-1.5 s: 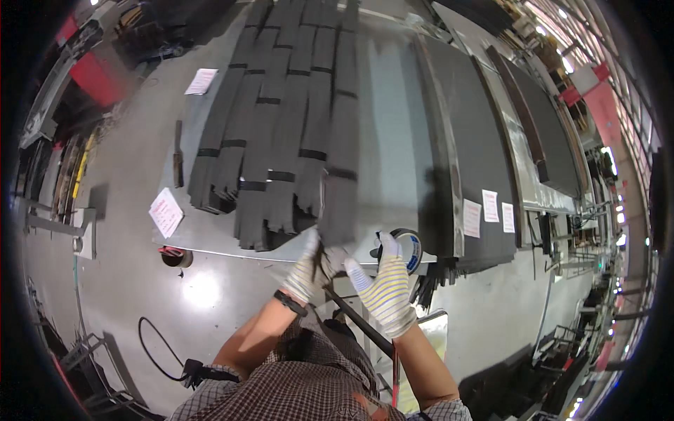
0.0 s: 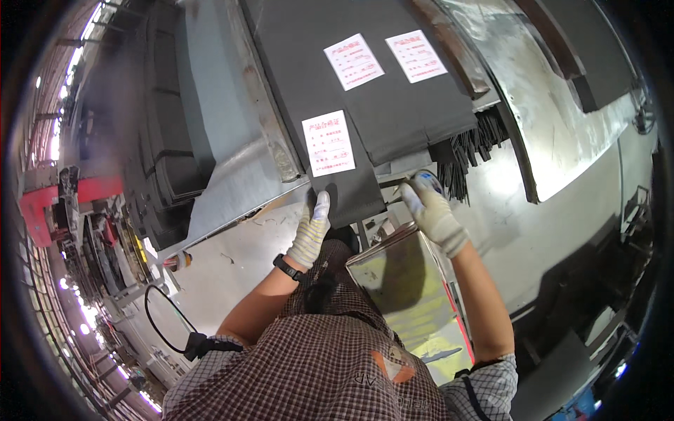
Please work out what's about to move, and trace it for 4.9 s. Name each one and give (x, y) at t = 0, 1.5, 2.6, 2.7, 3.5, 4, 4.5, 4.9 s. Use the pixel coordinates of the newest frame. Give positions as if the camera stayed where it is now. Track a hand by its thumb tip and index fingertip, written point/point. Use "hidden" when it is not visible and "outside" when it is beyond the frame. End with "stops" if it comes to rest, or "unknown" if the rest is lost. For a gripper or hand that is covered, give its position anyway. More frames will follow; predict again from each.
black tape roll with blue core: (427, 184) (472, 223) (424, 191) (425, 190) (403, 280) (459, 219) (375, 268) (431, 221)
bundle of dark gray strips with label: (311, 100) (372, 178) (356, 160) (352, 159) (359, 205) (374, 196) (355, 200) (368, 211)
left hand: (323, 193)/(327, 182) (406, 248)/(404, 227) (378, 229)/(374, 211) (376, 227)/(371, 208) (339, 295)/(333, 295) (393, 241)/(398, 230) (362, 272)/(355, 251) (388, 272)/(380, 243)
right hand: (404, 193)/(403, 185) (393, 285)/(402, 245) (425, 210)/(424, 211) (422, 215)/(426, 214) (400, 291)/(398, 272) (376, 281)/(400, 238) (348, 287)/(363, 250) (425, 227)/(427, 223)

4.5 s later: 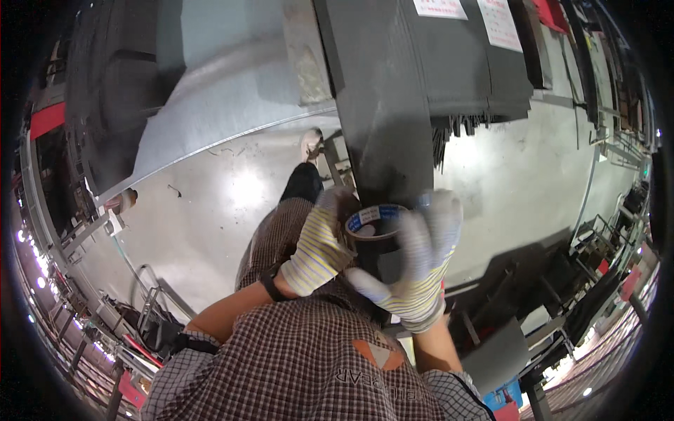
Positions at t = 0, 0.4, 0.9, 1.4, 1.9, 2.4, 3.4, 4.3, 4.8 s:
black tape roll with blue core: (377, 226) (438, 182) (439, 180) (394, 256) (461, 177) (354, 225) (445, 166) (440, 200) (452, 200)
bundle of dark gray strips with label: (388, 137) (391, 155) (385, 149) (388, 147) (393, 148) (387, 140) (384, 146) (392, 251) (396, 245)
left hand: (360, 229)/(353, 200) (391, 233)/(377, 195) (391, 208)/(371, 173) (343, 278)/(334, 271) (377, 199)/(379, 175) (340, 222)/(347, 202) (394, 203)/(369, 167) (389, 229)/(372, 190) (367, 250)/(353, 223)
right hand: (355, 250)/(389, 205) (431, 187)/(432, 183) (415, 180)/(436, 182) (399, 288)/(398, 264) (375, 228)/(416, 178) (362, 222)/(393, 169) (433, 162)/(435, 161) (410, 210)/(429, 196) (428, 247)/(405, 217)

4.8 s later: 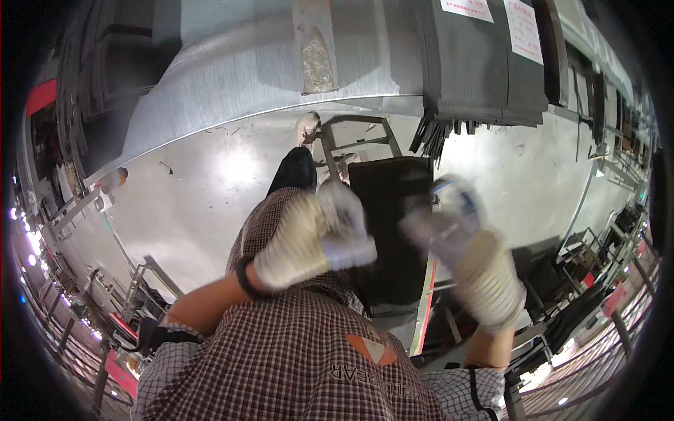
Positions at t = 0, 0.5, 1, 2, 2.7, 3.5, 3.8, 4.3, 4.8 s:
black tape roll with blue core: (455, 202) (455, 188) (453, 183) (432, 190) (468, 191) (344, 269) (324, 261) (384, 303) (447, 177)
bundle of dark gray strips with label: (392, 242) (392, 242) (400, 215) (397, 250) (381, 258) (254, 62) (236, 37) (278, 82) (291, 121)
left hand: (362, 246)/(349, 217) (356, 213)/(352, 210) (422, 170)/(437, 163) (418, 176)/(414, 166) (357, 208)/(352, 167) (259, 181)/(297, 170) (242, 166)/(272, 148) (270, 133)/(293, 123) (311, 203)/(308, 168)
right hand: (426, 248)/(406, 215) (439, 196)/(451, 182) (363, 235)/(440, 209) (431, 191)/(430, 182) (411, 209)/(439, 181) (270, 280)/(326, 236) (273, 268)/(302, 238) (340, 295)/(364, 286) (433, 170)/(442, 171)

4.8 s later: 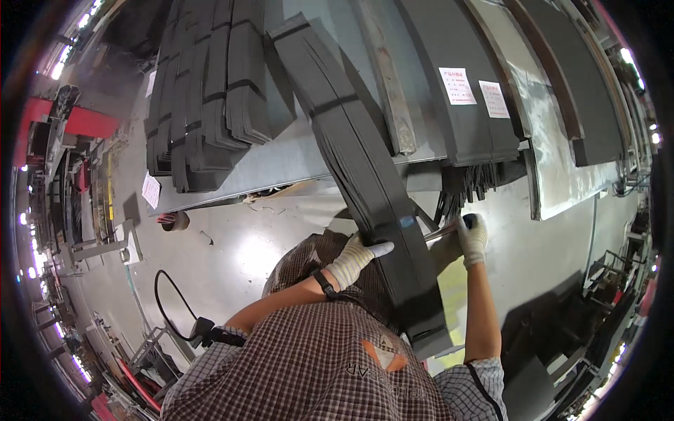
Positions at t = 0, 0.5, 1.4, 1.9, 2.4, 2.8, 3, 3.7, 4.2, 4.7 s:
black tape roll with blue core: (470, 222) (427, 226) (418, 261) (405, 262) (412, 259) (417, 267) (418, 269) (415, 270) (435, 268) (443, 239)
bundle of dark gray strips with label: (374, 184) (373, 187) (369, 178) (386, 209) (387, 210) (387, 213) (387, 216) stops
left hand: (389, 238)/(380, 220) (385, 242)/(369, 217) (380, 212)/(371, 179) (381, 245)/(359, 246) (386, 244)/(366, 240) (373, 248)/(361, 244) (372, 247)/(363, 245) (373, 258)/(366, 258) (373, 249)/(363, 248) (359, 216)/(351, 220)
right hand: (459, 219)/(465, 220) (418, 221)/(422, 221) (373, 281)/(391, 262) (383, 284)/(379, 269) (388, 279)/(389, 270) (379, 290)/(392, 278) (375, 286)/(387, 276) (377, 286)/(384, 281) (394, 279)/(408, 270) (418, 252)/(424, 235)

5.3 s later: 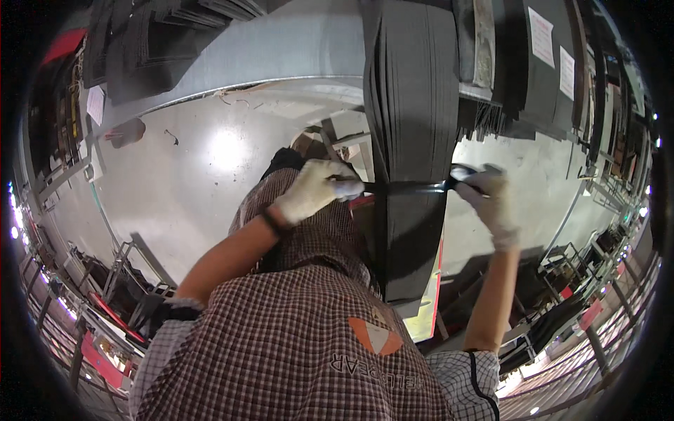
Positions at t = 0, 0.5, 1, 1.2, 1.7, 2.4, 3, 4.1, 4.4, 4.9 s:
black tape roll with blue core: (463, 177) (466, 185) (322, 200) (392, 194) (439, 163) (430, 200) (428, 217) (449, 53) (421, 22) (416, 26)
bundle of dark gray strips with label: (413, 142) (415, 131) (406, 126) (413, 127) (415, 133) (402, 20) (409, 15) (408, 15) outside outside
left hand: (363, 192)/(360, 189) (388, 186)/(392, 160) (335, 192)/(340, 181) (371, 194)/(376, 181) (400, 198)/(393, 175) outside outside outside outside outside
right hand: (453, 196)/(458, 182) (375, 203)/(427, 168) (374, 199)/(421, 167) (378, 218)/(422, 176) (439, 164)/(439, 162) (370, 207)/(400, 190) (366, 216)/(397, 208) (400, 82)/(407, 48) (374, 35)/outside (361, 42)/(369, 12)

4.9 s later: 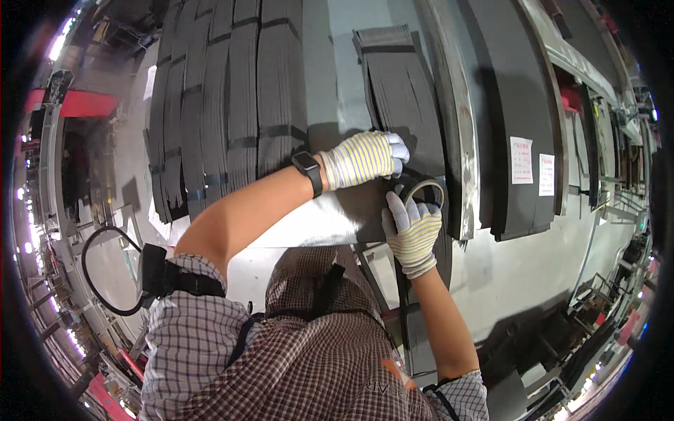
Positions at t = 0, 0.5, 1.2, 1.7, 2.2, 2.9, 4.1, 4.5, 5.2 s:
black tape roll with blue core: (424, 198) (421, 201) (453, 307) (433, 356) (411, 320) (472, 297) (506, 276) (521, 229) (515, 228)
bundle of dark gray strips with label: (414, 174) (412, 183) (416, 229) (415, 190) (397, 135) (307, 34) stops
bundle of dark gray strips with label: (514, 111) (514, 111) (514, 111) (514, 111) (514, 111) (514, 111) (514, 111) (502, 112) (506, 161)
left hand: (389, 172)/(393, 167) (365, 40)/(353, 45) (414, 260)/(408, 249) (382, 222)/(415, 214) (358, 185)/(401, 188) (389, 234)/(400, 217) (463, 157)/(456, 124) (492, 212)/(474, 207) (503, 236)/(488, 226)
right hand: (387, 212)/(392, 193) (386, 214)/(387, 193) (420, 320)/(439, 307) (417, 367)/(429, 351) (378, 326)/(415, 302) (466, 293)/(465, 293) (504, 274)/(499, 278) (528, 206)/(519, 209) (519, 211)/(506, 211)

